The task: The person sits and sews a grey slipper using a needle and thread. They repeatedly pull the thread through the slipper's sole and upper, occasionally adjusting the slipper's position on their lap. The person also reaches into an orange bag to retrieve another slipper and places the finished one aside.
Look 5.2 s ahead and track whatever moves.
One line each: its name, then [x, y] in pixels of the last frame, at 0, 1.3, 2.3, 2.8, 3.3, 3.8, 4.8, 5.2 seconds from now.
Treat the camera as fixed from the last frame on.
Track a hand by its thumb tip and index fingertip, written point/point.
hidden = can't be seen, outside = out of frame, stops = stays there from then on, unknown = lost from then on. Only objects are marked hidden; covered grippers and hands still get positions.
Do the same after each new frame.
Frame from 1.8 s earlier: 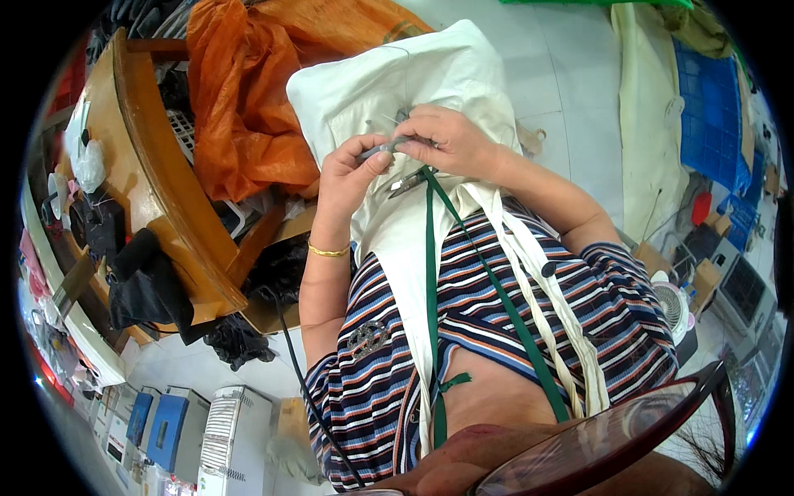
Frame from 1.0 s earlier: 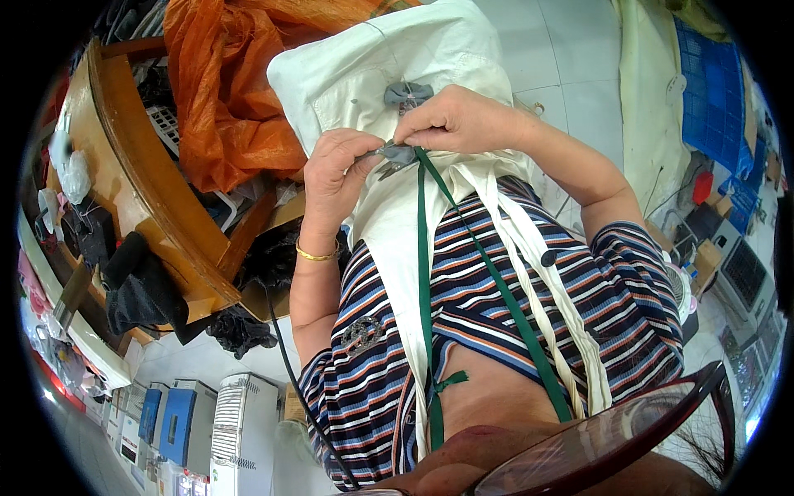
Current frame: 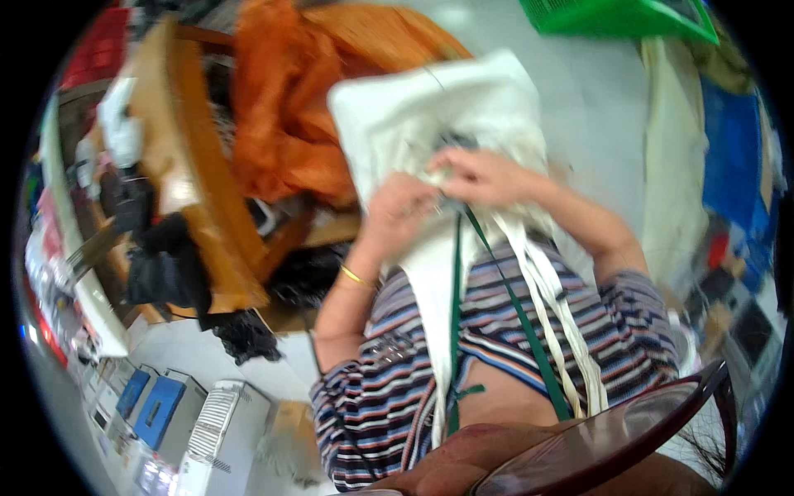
grey slipper: hidden hidden [399, 97] [400, 115] [357, 60] [462, 186] [400, 146] [402, 148]
grey fabric bow: [445, 202] [405, 137] [539, 109] [536, 108] [541, 101] [500, 153] [410, 172] [407, 171]
sewing needle with grey thread: hidden [611, 50] [559, 112] [555, 113] hidden hidden [414, 166] [436, 150]
left hand: [431, 205]/[432, 192] [396, 147]/[393, 140] [387, 101]/[384, 102] [403, 111]/[396, 110] [310, 77]/[330, 47] [459, 198]/[452, 185] [407, 157]/[409, 151] [400, 154]/[406, 147]
right hand: [447, 192]/[438, 176] [607, 53]/[606, 59] [560, 113]/[563, 107] [559, 116]/[561, 109] [556, 111]/[559, 108] [527, 153]/[520, 148] [423, 174]/[419, 165] [445, 154]/[438, 153]

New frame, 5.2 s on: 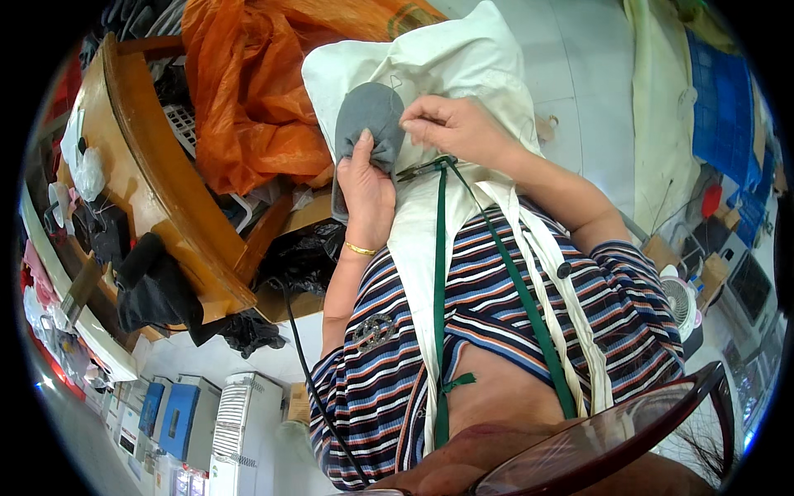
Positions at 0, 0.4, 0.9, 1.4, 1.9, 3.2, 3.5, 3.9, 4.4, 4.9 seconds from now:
grey slipper: [363, 125] [364, 125] [366, 123] [369, 125] [365, 125] [381, 75] [417, 88] [398, 92] stops
grey fabric bow: [372, 149] [375, 150] [376, 148] [380, 150] [375, 151] [403, 101] [407, 101] [390, 117] [393, 133] [395, 136]
sewing needle with grey thread: [401, 123] [386, 133] [384, 131] [389, 133] [384, 134] [442, 87] [494, 76] [579, 58] [431, 120] [410, 133]
left hand: [362, 132]/[368, 123] [367, 135]/[373, 130] [366, 134]/[373, 128] [372, 136]/[380, 130] [367, 135]/[374, 131] [401, 113]/[385, 111] [411, 104]/[412, 96] [406, 122]/[400, 120] [389, 131]/[397, 129] [384, 131]/[398, 128]
right hand: [411, 125]/[404, 126] [402, 138]/[398, 133] [403, 138]/[395, 131] [404, 137]/[399, 133] [400, 140]/[395, 133] [448, 75]/[439, 85] [501, 70]/[495, 78] [574, 59]/[574, 65] [445, 122]/[437, 119] [427, 141]/[419, 136]

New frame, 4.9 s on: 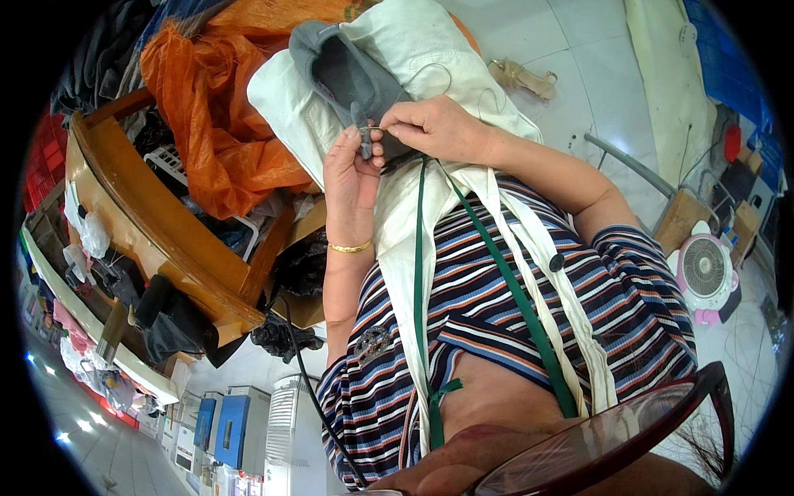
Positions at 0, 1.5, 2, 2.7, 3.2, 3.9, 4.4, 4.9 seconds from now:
grey slipper: [354, 87] [353, 87] [353, 81] [363, 99] [360, 107] [369, 113] stops
grey fabric bow: [363, 133] [377, 119] [377, 125] [376, 145] [376, 148] [393, 157] [392, 162] [393, 167]
sewing needle with grey thread: [376, 126] [387, 124] hidden hidden hidden [566, 9] [386, 150] [389, 158]
left hand: [351, 130]/[365, 124] [377, 135]/[374, 132] [386, 131]/[384, 129] [393, 144]/[388, 140] [392, 148]/[387, 138] [385, 169]/[381, 161] [379, 177]/[383, 170] [376, 178]/[383, 164]
right hand: [395, 131]/[387, 128] [388, 130]/[390, 121] [385, 121]/[378, 112] [388, 128]/[385, 123] [367, 140]/[376, 139] [588, 2]/[577, 2] [403, 149]/[394, 142] [402, 161]/[398, 157]

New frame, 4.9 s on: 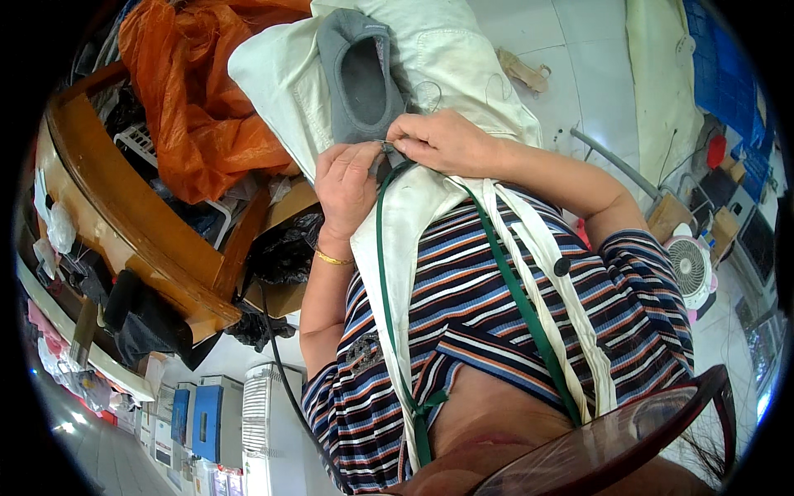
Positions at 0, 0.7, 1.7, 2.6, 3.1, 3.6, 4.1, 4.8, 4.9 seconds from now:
sewing needle with grey thread: [385, 141] [386, 139] hidden [355, 98] outside [371, 110] [383, 143] stops
left hand: [368, 162]/[378, 147] [366, 164]/[378, 150] [375, 163]/[384, 151] [371, 163]/[377, 148] [371, 145]/[370, 135] [370, 152]/[366, 137] [369, 153]/[364, 143] [361, 161]/[366, 146] [360, 161]/[367, 147]
right hand: [400, 146]/[394, 141] [404, 139]/[396, 135] [378, 128]/[382, 122] [359, 107]/[368, 110] outside [376, 110]/[380, 111] [403, 146]/[397, 142] stops

